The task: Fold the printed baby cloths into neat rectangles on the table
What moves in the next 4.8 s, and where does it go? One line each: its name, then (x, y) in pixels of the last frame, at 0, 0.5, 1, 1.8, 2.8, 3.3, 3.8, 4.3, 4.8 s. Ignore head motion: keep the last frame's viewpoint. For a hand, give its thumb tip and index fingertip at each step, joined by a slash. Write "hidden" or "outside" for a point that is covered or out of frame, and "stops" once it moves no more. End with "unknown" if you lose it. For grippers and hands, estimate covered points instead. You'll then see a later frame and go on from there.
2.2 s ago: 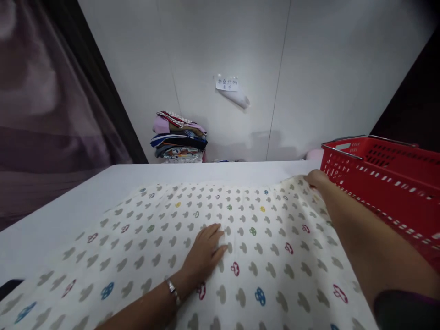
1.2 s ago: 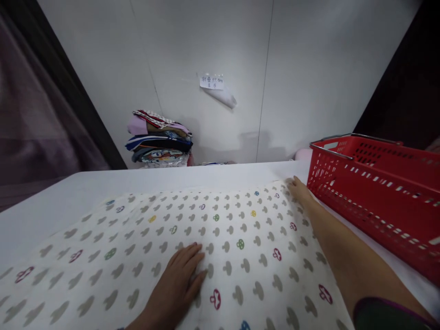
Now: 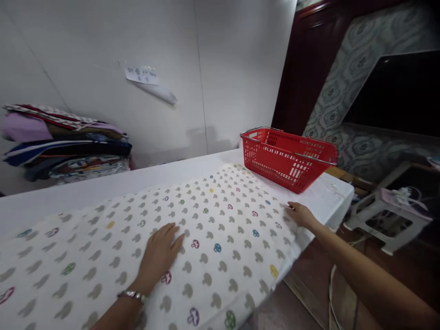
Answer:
white mushroom-print baby cloth: (165, 251) (169, 244) (169, 244) (179, 244) (177, 251) (179, 253) (176, 252) stops
left hand: (182, 236)/(179, 229) (180, 236)/(180, 229) (181, 235)/(180, 229) (182, 238)/(178, 226) (155, 199)/(158, 197) (161, 192)/(162, 193) (158, 190)/(161, 189) stops
right hand: (287, 209)/(287, 205) (287, 213)/(292, 213) (298, 210)/(302, 214) (279, 196)/(280, 198) (227, 200)/(227, 193) (225, 202)/(226, 193) stops

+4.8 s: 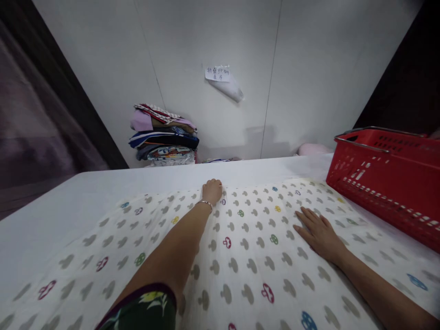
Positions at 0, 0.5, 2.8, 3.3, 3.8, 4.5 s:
white mushroom-print baby cloth: (230, 272) (229, 272) (246, 261) (246, 261) (237, 272) (229, 286)
left hand: (220, 187)/(222, 187) (230, 188)/(229, 187) (172, 208)/(171, 200) (45, 259)/(49, 266) (93, 244)/(95, 241) (109, 257)/(118, 250)

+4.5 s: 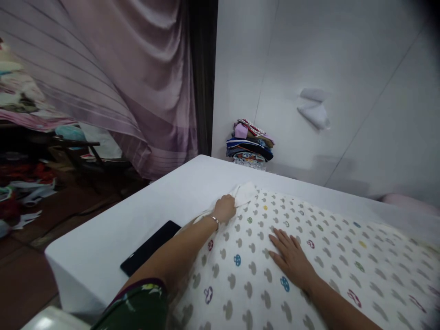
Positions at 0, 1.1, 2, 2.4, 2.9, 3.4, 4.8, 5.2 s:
left hand: (233, 207)/(234, 206) (245, 197)/(244, 195) (248, 198)/(249, 197) (251, 196)/(252, 197) (251, 197)/(252, 197) (221, 176)/(221, 174) (212, 184)/(211, 183) (217, 184)/(216, 185)

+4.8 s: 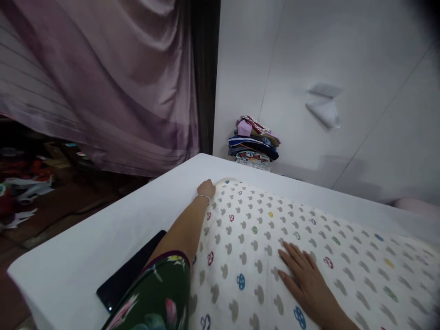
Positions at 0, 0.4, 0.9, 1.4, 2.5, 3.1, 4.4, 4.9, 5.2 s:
white mushroom-print baby cloth: (340, 290) (339, 289) (338, 288) (337, 286) (339, 289) (348, 300) (357, 315) (355, 312) (348, 304)
left hand: (212, 186)/(212, 185) (218, 186)/(217, 187) (212, 182)/(213, 181) (220, 183)/(217, 183) (217, 189)/(214, 188) (203, 217)/(200, 209) (153, 272)/(152, 273) (172, 258)/(168, 254) (196, 225)/(195, 224)

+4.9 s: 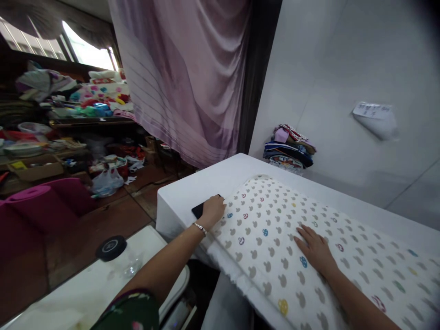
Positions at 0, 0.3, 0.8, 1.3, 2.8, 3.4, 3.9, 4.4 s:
white mushroom-print baby cloth: (346, 268) (344, 266) (344, 264) (344, 264) (352, 274) (339, 257) (363, 285) (362, 288)
left hand: (225, 205)/(222, 203) (237, 194)/(236, 194) (237, 188)/(235, 187) (239, 187)/(235, 186) (234, 200)/(230, 199) unknown
right hand: (297, 239)/(297, 230) (297, 239)/(296, 230) (296, 239)/(296, 230) (296, 238)/(295, 230) (289, 284)/(287, 258) (285, 329)/(283, 283) outside/(326, 324) outside

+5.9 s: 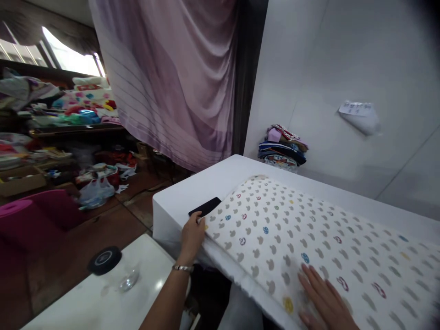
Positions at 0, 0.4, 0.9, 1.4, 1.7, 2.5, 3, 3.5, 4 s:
white mushroom-print baby cloth: (346, 258) (343, 253) (337, 249) (335, 244) (336, 244) (338, 246) (334, 242) (334, 238) (348, 255)
left hand: (202, 218)/(201, 212) (201, 223)/(202, 217) (235, 189)/(231, 190) (237, 185)/(235, 186) (243, 182)/(239, 183) (251, 172)/(247, 175) (254, 171)/(250, 174) (259, 174)/(256, 173) (257, 195)/(254, 188)
right hand: (304, 313)/(299, 278) (239, 233)/(240, 218) (236, 238)/(236, 222) (236, 238)/(235, 221) (235, 239)/(234, 221) (236, 233)/(232, 224) (236, 234)/(231, 226) (234, 235)/(235, 219) (238, 236)/(241, 222)

